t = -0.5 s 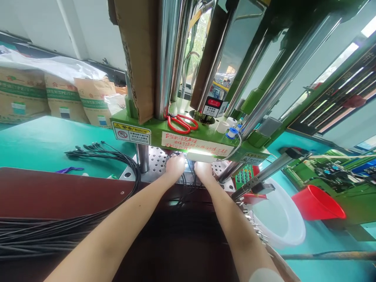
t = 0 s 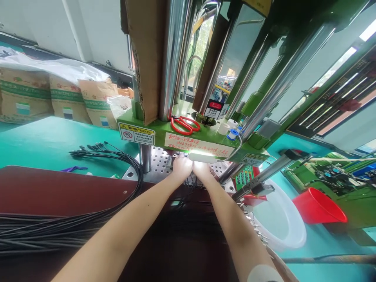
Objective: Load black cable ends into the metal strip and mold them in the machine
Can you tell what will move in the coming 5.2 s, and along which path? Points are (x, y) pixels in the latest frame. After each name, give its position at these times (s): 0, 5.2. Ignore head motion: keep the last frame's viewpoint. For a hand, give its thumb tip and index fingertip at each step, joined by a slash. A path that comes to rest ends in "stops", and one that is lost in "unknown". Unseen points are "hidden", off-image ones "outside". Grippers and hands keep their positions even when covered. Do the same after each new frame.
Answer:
bunch of black cables: (188, 188) (185, 196)
right hand: (194, 160)/(192, 160) (236, 273)/(237, 268)

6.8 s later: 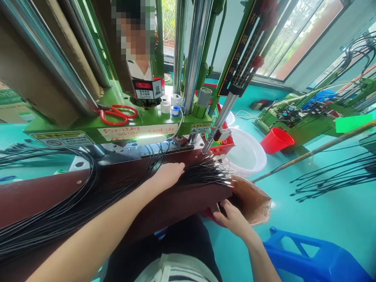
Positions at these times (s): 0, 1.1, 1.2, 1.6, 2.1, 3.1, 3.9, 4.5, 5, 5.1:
slotted metal strip: (166, 153) (166, 153) (166, 153) (166, 153) (166, 153) (166, 153) (183, 160) (195, 167) stops
bunch of black cables with metal tips: (197, 174) (203, 182) (206, 180) (218, 177) (207, 176) (187, 187) (179, 180) (190, 188) (183, 181) (184, 182)
left hand: (183, 171)/(180, 171) (192, 196)/(186, 200) (199, 187)/(194, 194) (218, 172)/(214, 180) (211, 186)/(203, 191) (195, 174)/(194, 181) (190, 177)/(184, 182) (203, 189)/(195, 192) (192, 180)/(192, 185) (192, 180)/(191, 185)
right hand: (216, 211)/(214, 197) (210, 168)/(201, 164) (217, 168)/(208, 162) (230, 168)/(219, 158) (222, 174)/(218, 157) (182, 169)/(171, 166) (196, 171)/(193, 171) (205, 180)/(198, 174) stops

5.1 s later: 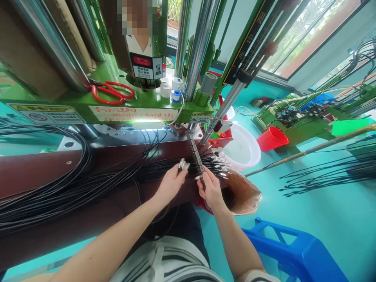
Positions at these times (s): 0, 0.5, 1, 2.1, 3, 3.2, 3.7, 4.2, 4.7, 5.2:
slotted metal strip: (196, 155) (187, 156) (188, 158) (186, 161) (186, 160) (185, 161) (183, 164) (182, 166) (182, 165) (173, 153)
bunch of black cables with metal tips: (181, 171) (181, 175) (179, 173) (178, 179) (177, 181) (176, 181) (174, 183) (172, 184) (172, 184) (171, 172)
left hand: (190, 170)/(188, 174) (190, 174)/(187, 179) (188, 168)/(183, 174) (183, 165)/(181, 174) (174, 160)/(170, 169) (176, 161)/(174, 170) (169, 161)/(167, 177) (170, 161)/(161, 177) (169, 158)/(164, 173) (156, 169)/(159, 171)
right hand: (203, 172)/(199, 164) (198, 176)/(195, 167) (198, 175)/(193, 168) (197, 176)/(193, 169) (199, 177)/(194, 169) (198, 178)/(193, 170) (198, 179)/(191, 171) (197, 180)/(189, 172) (197, 181)/(191, 173) (193, 157)/(189, 153)

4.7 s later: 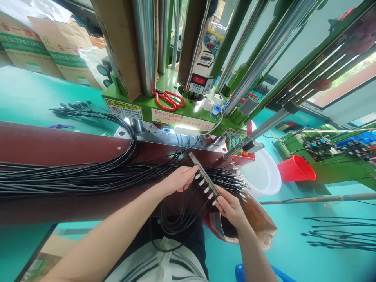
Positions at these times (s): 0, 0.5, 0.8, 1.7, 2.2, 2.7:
slotted metal strip: (204, 175) (200, 162) (184, 154) stops
bunch of black cables with metal tips: (195, 192) (196, 180) (185, 173) stops
left hand: (198, 166)/(190, 179) (189, 175)/(189, 176) (165, 154)/(164, 160) (168, 150)/(165, 153) stops
right hand: (219, 196)/(212, 185) (217, 170)/(213, 166) (201, 156)/(196, 155) (204, 151)/(200, 152) stops

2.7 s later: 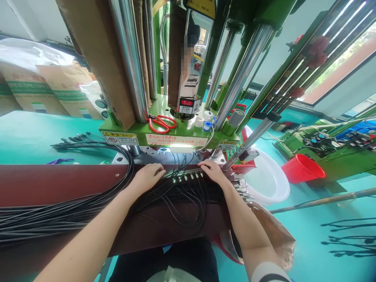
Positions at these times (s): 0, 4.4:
bunch of black cables: (179, 164) (192, 168)
left hand: (165, 171)/(163, 174) (199, 161)/(204, 162)
right hand: (202, 165)/(198, 166) (203, 132)/(200, 136)

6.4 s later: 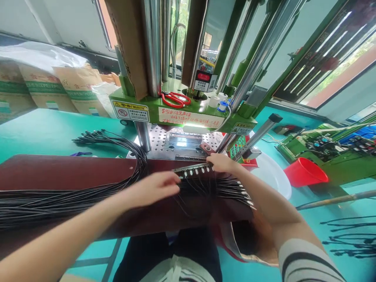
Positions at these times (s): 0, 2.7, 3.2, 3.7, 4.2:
bunch of black cables with metal tips: (199, 183) (188, 154) (191, 155) (190, 155) (193, 157)
left hand: (176, 183)/(177, 179) (175, 139)/(176, 137) (184, 140)/(181, 138) (181, 138)/(182, 138) (190, 137)/(191, 138)

